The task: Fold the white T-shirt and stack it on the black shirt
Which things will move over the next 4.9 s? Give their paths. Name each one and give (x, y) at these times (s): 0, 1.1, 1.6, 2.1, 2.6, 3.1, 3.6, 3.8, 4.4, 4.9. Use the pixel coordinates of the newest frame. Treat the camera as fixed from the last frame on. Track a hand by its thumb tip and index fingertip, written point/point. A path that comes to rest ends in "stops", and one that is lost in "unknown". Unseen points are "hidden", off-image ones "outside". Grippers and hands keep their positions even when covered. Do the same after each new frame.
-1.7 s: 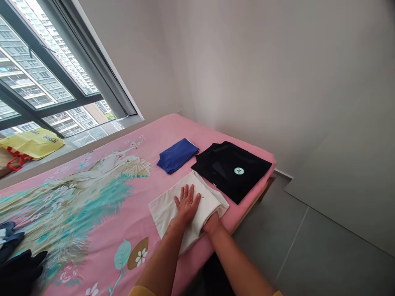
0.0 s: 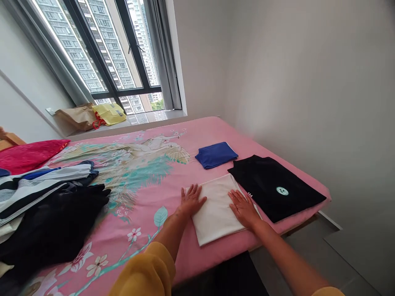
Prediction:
white T-shirt: (217, 210) (216, 209) (213, 214) (197, 198) (166, 194) (174, 232) (171, 235) stops
left hand: (205, 197)/(201, 187) (201, 226)/(203, 229) (206, 238)/(206, 236) (173, 208)/(175, 206) (145, 222)/(156, 214) (143, 286)/(156, 267) (167, 260)/(167, 240) (156, 266)/(152, 247) (157, 238)/(151, 225) (151, 226)/(144, 218)
right hand: (231, 204)/(228, 193) (231, 205)/(229, 194) (199, 192)/(192, 187) (191, 170)/(189, 169) (197, 193)/(192, 193) (215, 239)/(204, 238) (194, 247)/(195, 226) (214, 234)/(216, 219) (194, 215)/(199, 203) (194, 209)/(199, 196)

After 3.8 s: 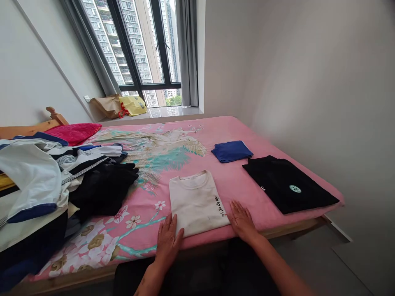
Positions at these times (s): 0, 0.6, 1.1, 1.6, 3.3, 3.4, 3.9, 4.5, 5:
white T-shirt: (196, 204) (196, 204) (196, 204) (196, 204) (197, 206) (197, 205) (200, 208) (294, 170) (301, 165)
left hand: (180, 228)/(176, 214) (181, 207)/(175, 198) (175, 198)/(168, 192) (177, 231)/(171, 223) (178, 226)/(178, 225) (179, 223)/(179, 221) (184, 221)/(186, 216) (252, 174)/(250, 171) (288, 179)/(285, 179)
right hand: (229, 213)/(230, 202) (212, 196)/(215, 187) (211, 191)/(215, 182) (223, 217)/(226, 206) (221, 225)/(219, 222) (220, 221)/(220, 217) (224, 212)/(225, 206) (312, 154)/(306, 153) (329, 174)/(326, 175)

